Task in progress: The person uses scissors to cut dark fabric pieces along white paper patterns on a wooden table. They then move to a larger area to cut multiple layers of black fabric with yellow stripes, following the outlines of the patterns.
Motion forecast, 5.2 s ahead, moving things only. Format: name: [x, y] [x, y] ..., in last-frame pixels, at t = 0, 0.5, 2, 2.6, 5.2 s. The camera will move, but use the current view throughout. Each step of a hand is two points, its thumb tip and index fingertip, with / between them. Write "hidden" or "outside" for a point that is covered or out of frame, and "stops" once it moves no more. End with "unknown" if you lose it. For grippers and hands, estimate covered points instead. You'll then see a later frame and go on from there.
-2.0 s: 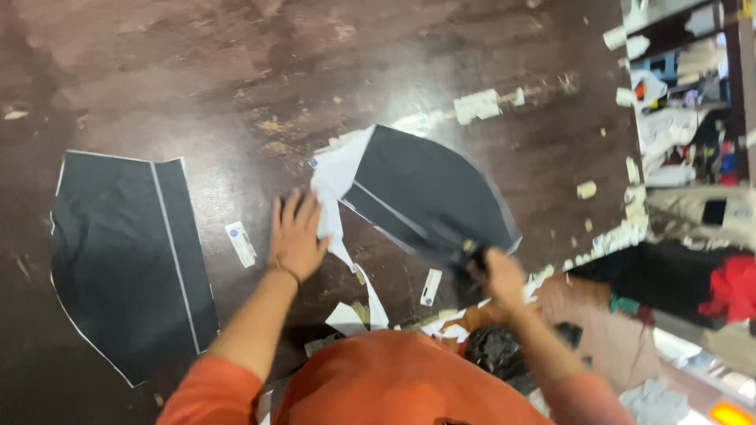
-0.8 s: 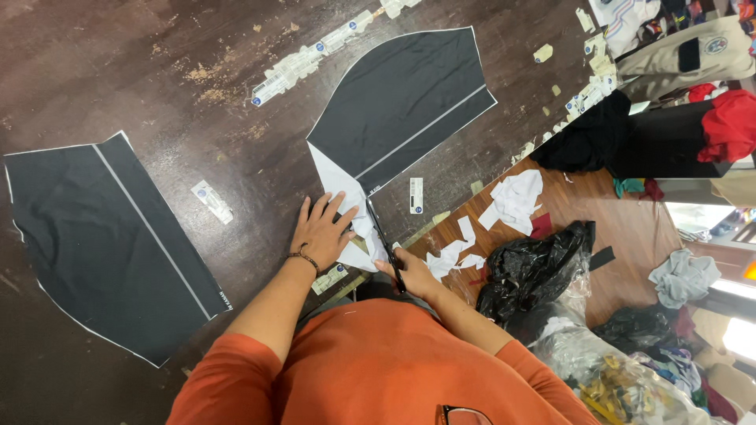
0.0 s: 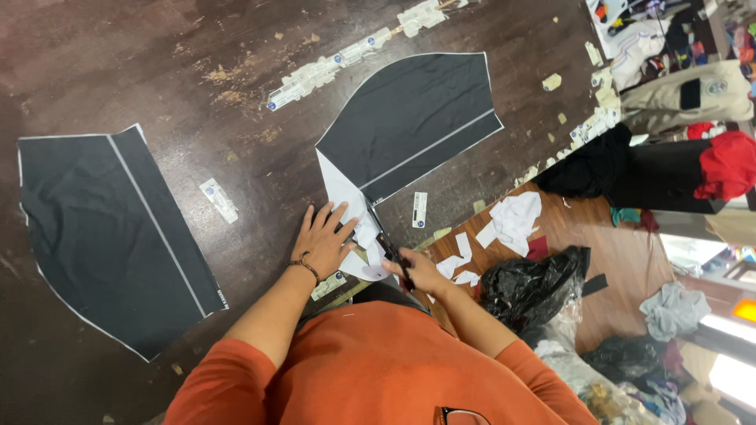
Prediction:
black tailor scissors: [391, 248] [396, 226] [367, 196] [332, 159] [328, 212]
white fabric offcut: [353, 215] [354, 216] [351, 218] [350, 252] hidden
left hand: [355, 251]/[356, 227] [360, 250]/[358, 228] [366, 252]/[359, 231] [347, 271]/[338, 260] outside
right hand: [379, 272]/[397, 280] [395, 253]/[408, 254] [365, 220]/[382, 221] [364, 183]/[365, 170] [326, 242]/[346, 217]

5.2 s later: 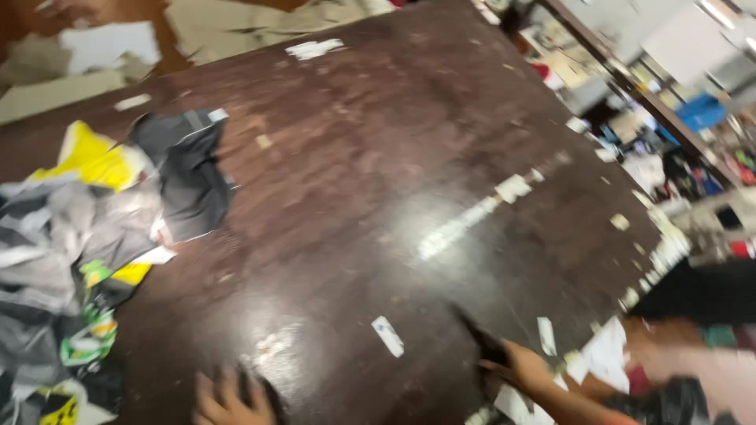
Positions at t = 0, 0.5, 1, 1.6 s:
black tailor scissors: [484, 345] [396, 356] stops
right hand: [482, 375]/[489, 349] [500, 418]/[490, 399] outside [730, 311]/[726, 316]

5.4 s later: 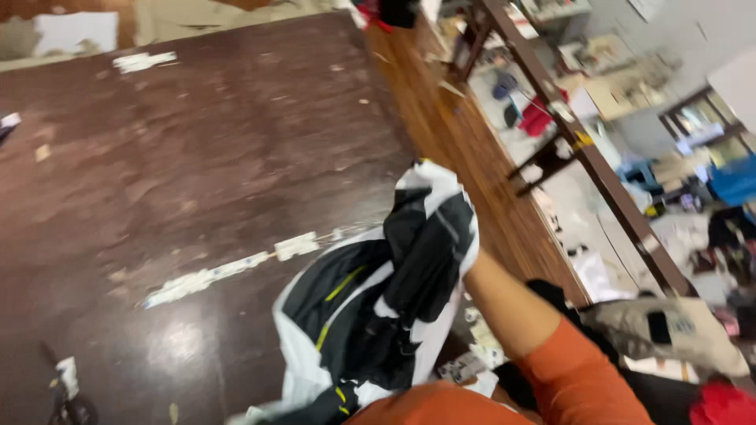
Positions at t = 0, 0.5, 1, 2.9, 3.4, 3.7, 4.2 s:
large white fabric sheet printed with black panels: [372, 301] [304, 286] [230, 270] [383, 267] [411, 322] [378, 281] [314, 317]

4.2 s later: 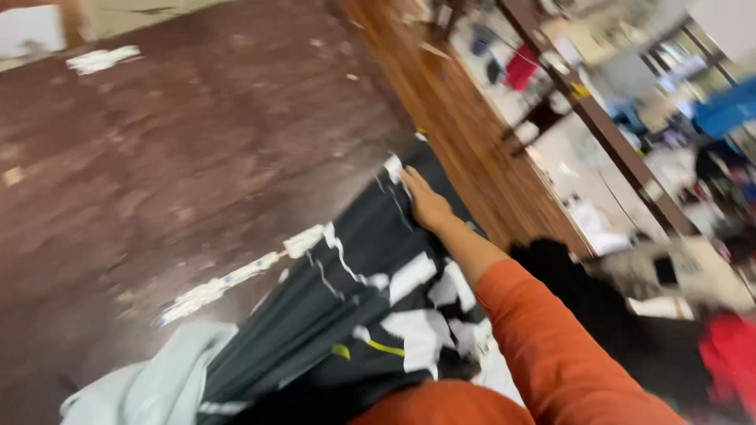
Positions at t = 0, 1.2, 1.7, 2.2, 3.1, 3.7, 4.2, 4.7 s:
large white fabric sheet printed with black panels: [343, 313] [209, 246] [185, 279] [215, 296] [196, 254] [162, 241] [135, 268] [152, 276]
left hand: [186, 235]/[169, 231] [67, 307]/[15, 301] outside outside [53, 268]/[33, 262] outside outside outside
right hand: [415, 218]/[397, 179] [258, 201]/[241, 176] [242, 424]/[233, 414] [217, 369]/[213, 361] [216, 164]/[222, 142] [171, 211]/[164, 195] [243, 385]/[231, 358] outside/[235, 416]

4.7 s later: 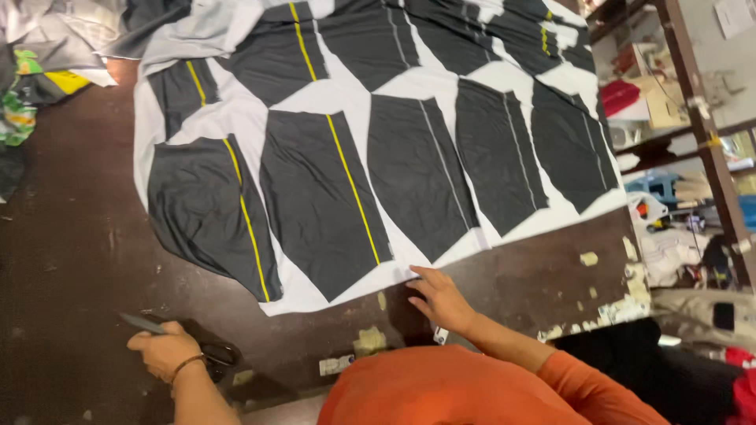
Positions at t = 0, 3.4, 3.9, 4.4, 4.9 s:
black tailor scissors: [189, 345] [354, 281] [482, 246] [586, 223] [467, 178]
large white fabric sheet printed with black panels: [372, 148] [376, 108] [397, 116] [330, 187] [364, 203]
left hand: [164, 333]/[150, 343] [237, 159]/[233, 142] [266, 138]/[267, 113] [330, 327]/[310, 299] [402, 367]/[392, 336]
right hand: [413, 307]/[410, 294] [356, 285]/[362, 278] [475, 250]/[484, 251] [571, 242]/[591, 246] [474, 199]/[485, 186]

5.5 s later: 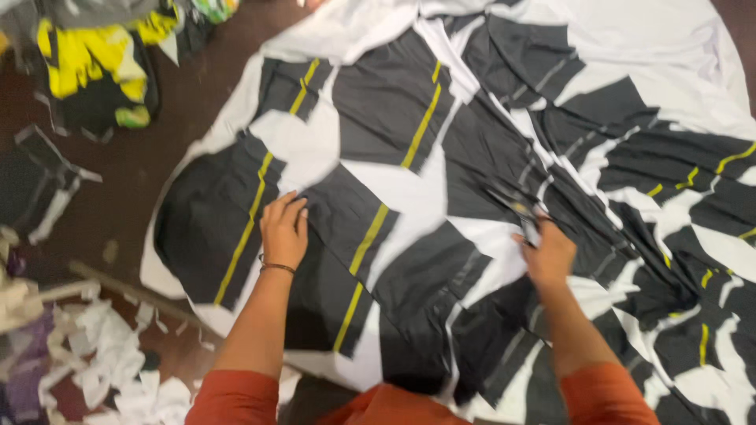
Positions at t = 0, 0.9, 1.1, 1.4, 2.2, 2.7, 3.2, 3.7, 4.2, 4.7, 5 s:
black tailor scissors: [521, 211] [603, 155] [645, 118] [578, 269] [540, 397] outside outside outside outside outside outside
large white fabric sheet printed with black panels: [461, 207] [507, 201] [505, 208] [501, 215] [473, 237] [461, 263] [447, 251] [431, 251] stops
left hand: [306, 225]/[308, 214] outside unknown
right hand: [519, 245]/[543, 236] [579, 173]/[608, 180] [608, 145]/[636, 151] [556, 276]/[587, 280] [536, 424]/[559, 415] outside outside outside outside outside outside

